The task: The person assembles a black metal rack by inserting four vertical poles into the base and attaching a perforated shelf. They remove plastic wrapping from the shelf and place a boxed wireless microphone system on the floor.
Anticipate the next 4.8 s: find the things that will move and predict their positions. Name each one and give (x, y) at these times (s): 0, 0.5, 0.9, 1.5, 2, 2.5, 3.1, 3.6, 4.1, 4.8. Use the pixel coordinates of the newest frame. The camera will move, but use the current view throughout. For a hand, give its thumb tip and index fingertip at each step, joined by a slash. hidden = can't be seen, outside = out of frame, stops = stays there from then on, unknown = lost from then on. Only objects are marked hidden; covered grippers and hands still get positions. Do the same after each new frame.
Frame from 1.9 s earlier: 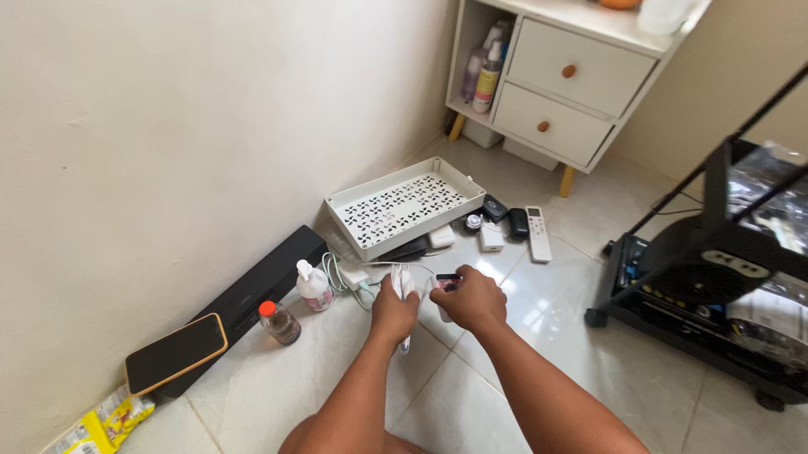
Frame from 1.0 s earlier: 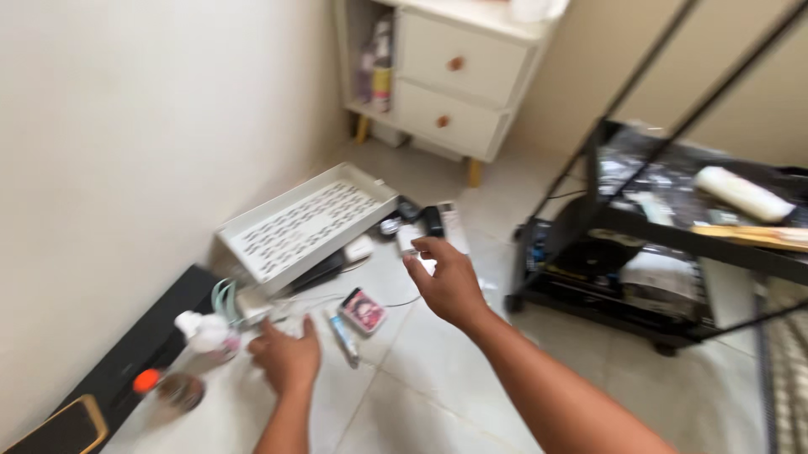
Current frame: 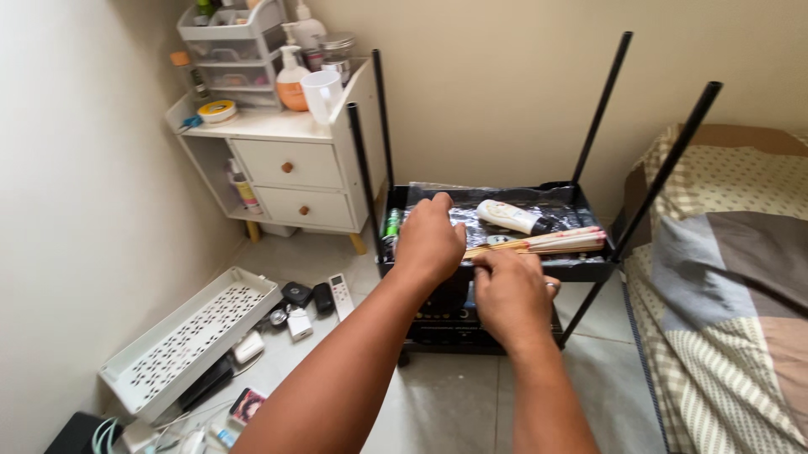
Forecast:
folded hand fan bunched with lotion bottle and phone: (543, 243) (559, 241) (545, 196) (536, 187) (470, 189) (290, 296) outside outside outside hidden
black coiled cable: hidden hidden hidden (533, 246) (521, 237) (481, 206) (199, 414) (183, 434) stops
left hand: (463, 224)/(448, 202) (531, 260)/(535, 213) (524, 233)/(516, 205) (509, 226)/(500, 195) (484, 216)/(471, 199) (320, 321)/(337, 290) outside (149, 453)/outside (227, 345)/(237, 355) (463, 242)/(447, 226)
right hand: (479, 269)/(478, 264) (605, 250)/(601, 243) (611, 248)/(603, 240) (607, 246)/(604, 241) (493, 257)/(536, 226) (483, 206)/(480, 203) (179, 415)/(193, 411) (216, 347)/(227, 351) (349, 306)/(360, 293) (519, 241)/(525, 244)

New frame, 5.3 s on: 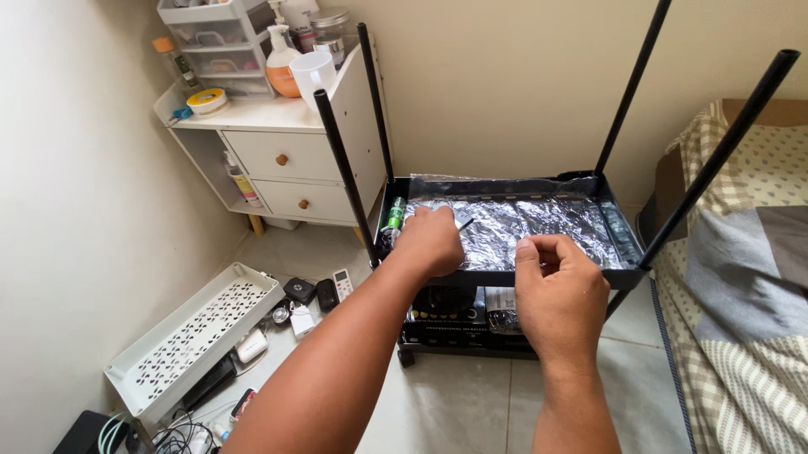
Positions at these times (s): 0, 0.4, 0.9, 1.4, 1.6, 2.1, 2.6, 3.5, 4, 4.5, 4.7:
small green bottle bunched with small black items: (396, 216) (396, 220) (435, 160) hidden hidden hidden hidden (456, 188) (124, 387) outside hidden
small round jar: hidden hidden hidden hidden hidden hidden hidden hidden (209, 355) outside outside
left hand: (451, 247)/(445, 226) (440, 203)/(441, 193) (424, 193)/(424, 186) (426, 231)/(421, 219) (413, 233)/(407, 223) (416, 222)/(409, 207) (409, 227)/(413, 229) (455, 212)/(442, 201) (247, 332)/(256, 316) (210, 453)/outside outside
right hand: (523, 243)/(524, 249) (518, 243)/(523, 247) (511, 248)/(513, 254) (504, 249)/(507, 254) (502, 252)/(507, 258) (494, 251)/(496, 256) (435, 250)/(444, 247) (421, 240)/(443, 229) (303, 330)/(313, 288) outside (214, 449)/(232, 422)

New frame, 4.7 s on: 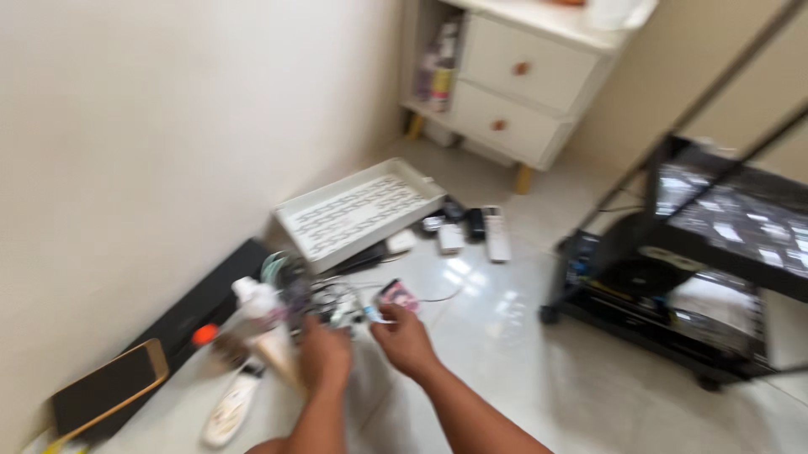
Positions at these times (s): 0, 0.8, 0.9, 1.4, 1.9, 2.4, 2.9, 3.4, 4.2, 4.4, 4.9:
clear plastic sheet: (732, 214) (732, 214) (732, 214) (757, 239) (754, 236) outside outside (773, 63) (431, 237) (437, 215) (435, 156)
small round jar: (385, 353) (377, 333) stops
left hand: (342, 331)/(319, 323) (642, 302)/(655, 282) (734, 275)/(752, 261) (693, 248)/(696, 247) (710, 246)/(703, 248) outside outside outside (355, 200)/(348, 207) (382, 191)/(376, 196) (346, 219)/(341, 216)
right hand: (373, 324)/(384, 307) outside outside outside outside outside outside outside (464, 443)/(493, 381) (476, 373)/(495, 344) (520, 230)/(525, 232)

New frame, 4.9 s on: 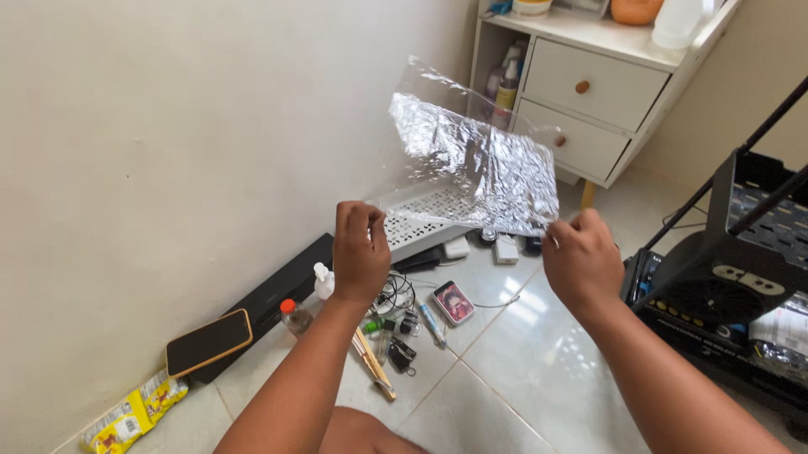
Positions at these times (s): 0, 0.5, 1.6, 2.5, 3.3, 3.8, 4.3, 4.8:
black rolling cart: (739, 277) (739, 277) (767, 294) (758, 300) (797, 302) outside outside outside
black pole: (773, 199) (773, 199) (773, 199) (750, 138) (807, 162) outside outside outside
clear plastic sheet: (470, 164) (415, 177) (406, 216) stops
left hand: (381, 215)/(377, 212) (361, 234)/(358, 225) (678, 258)/(682, 253) (655, 268)/(663, 262) (686, 299)/(682, 287) (708, 309)/(702, 315) (745, 331)/(728, 331) (691, 270)/(652, 251)
right hand: (546, 236)/(551, 238) (483, 202)/(493, 188) outside (738, 195)/(707, 193) (776, 207)/(736, 207) outside/(775, 257) outside (764, 119)/(790, 114)

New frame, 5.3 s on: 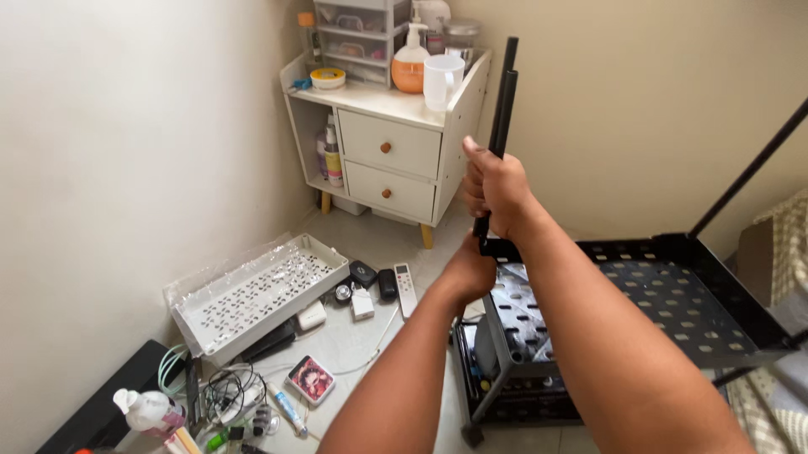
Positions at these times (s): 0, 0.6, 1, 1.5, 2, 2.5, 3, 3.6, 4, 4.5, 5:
black rolling cart: (619, 322) (612, 322) (614, 326) (617, 327) (612, 333) (606, 330) (600, 331) (600, 331) (600, 331) (568, 313) (561, 295)
black pole: (496, 158) (522, 164) (511, 157) (501, 166) (508, 166) (533, 104) (363, 240) (358, 376) (368, 350) stops
black pole: (497, 132) (527, 136) (523, 120) (497, 148) (506, 137) (527, 86) (373, 246) (401, 367) (402, 362) (404, 354) (404, 354)
black pole: (795, 302) (795, 302) (795, 302) (795, 302) (795, 302) (795, 302) (795, 302) (795, 302) (795, 302) (795, 302) outside
left hand: (487, 260)/(488, 237) (489, 268)/(490, 236) (522, 264)/(492, 238) (491, 271)/(485, 236) (490, 268)/(482, 245) (495, 263)/(491, 254) (371, 242)/(389, 244) (367, 371)/(368, 382) (410, 342)/(395, 319) (451, 280)/(439, 272) (711, 374)/(710, 365)
right hand: (468, 142)/(493, 176) (490, 156)/(517, 188) (496, 150)/(487, 188) (468, 180)/(490, 205) (479, 176)/(488, 203) (504, 103)/(521, 134) (381, 283)/(382, 276) (393, 376)/(399, 378) (390, 293)/(378, 292) outside (780, 272)/(748, 330)

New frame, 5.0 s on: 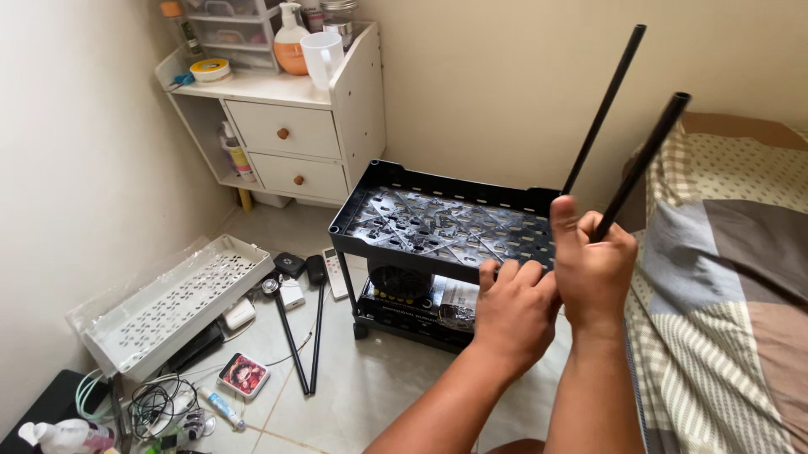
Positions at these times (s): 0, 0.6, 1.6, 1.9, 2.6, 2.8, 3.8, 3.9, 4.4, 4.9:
black rolling cart: (448, 252) (440, 252) (434, 250) (434, 250) (437, 244) (437, 241) (438, 238) (436, 240) (437, 233) (437, 233)
black pole: (625, 189) (692, 190) (309, 383) (311, 323) stops
black pole: (602, 108) (602, 108) (602, 108) (602, 108) (595, 111) (587, 115) (600, 122) (596, 116) (517, 112) (291, 345)
left hand: (556, 294)/(557, 287) (549, 291)/(542, 277) (301, 341)/(283, 345) (457, 266)/(439, 222) (541, 284)/(547, 284) (531, 287)/(541, 284) (530, 285)/(543, 283) (530, 283)/(544, 282) (559, 277)/(560, 220) (295, 337)/(309, 338)
right hand: (582, 195)/(573, 250) (601, 155)/(594, 213) (399, 271)/(398, 266) (588, 149)/(588, 153) (553, 121)/(575, 157) (547, 134)/(575, 160) (564, 138)/(566, 162) (557, 135)/(571, 157) (514, 93)/(486, 112) (291, 366)/(294, 351)

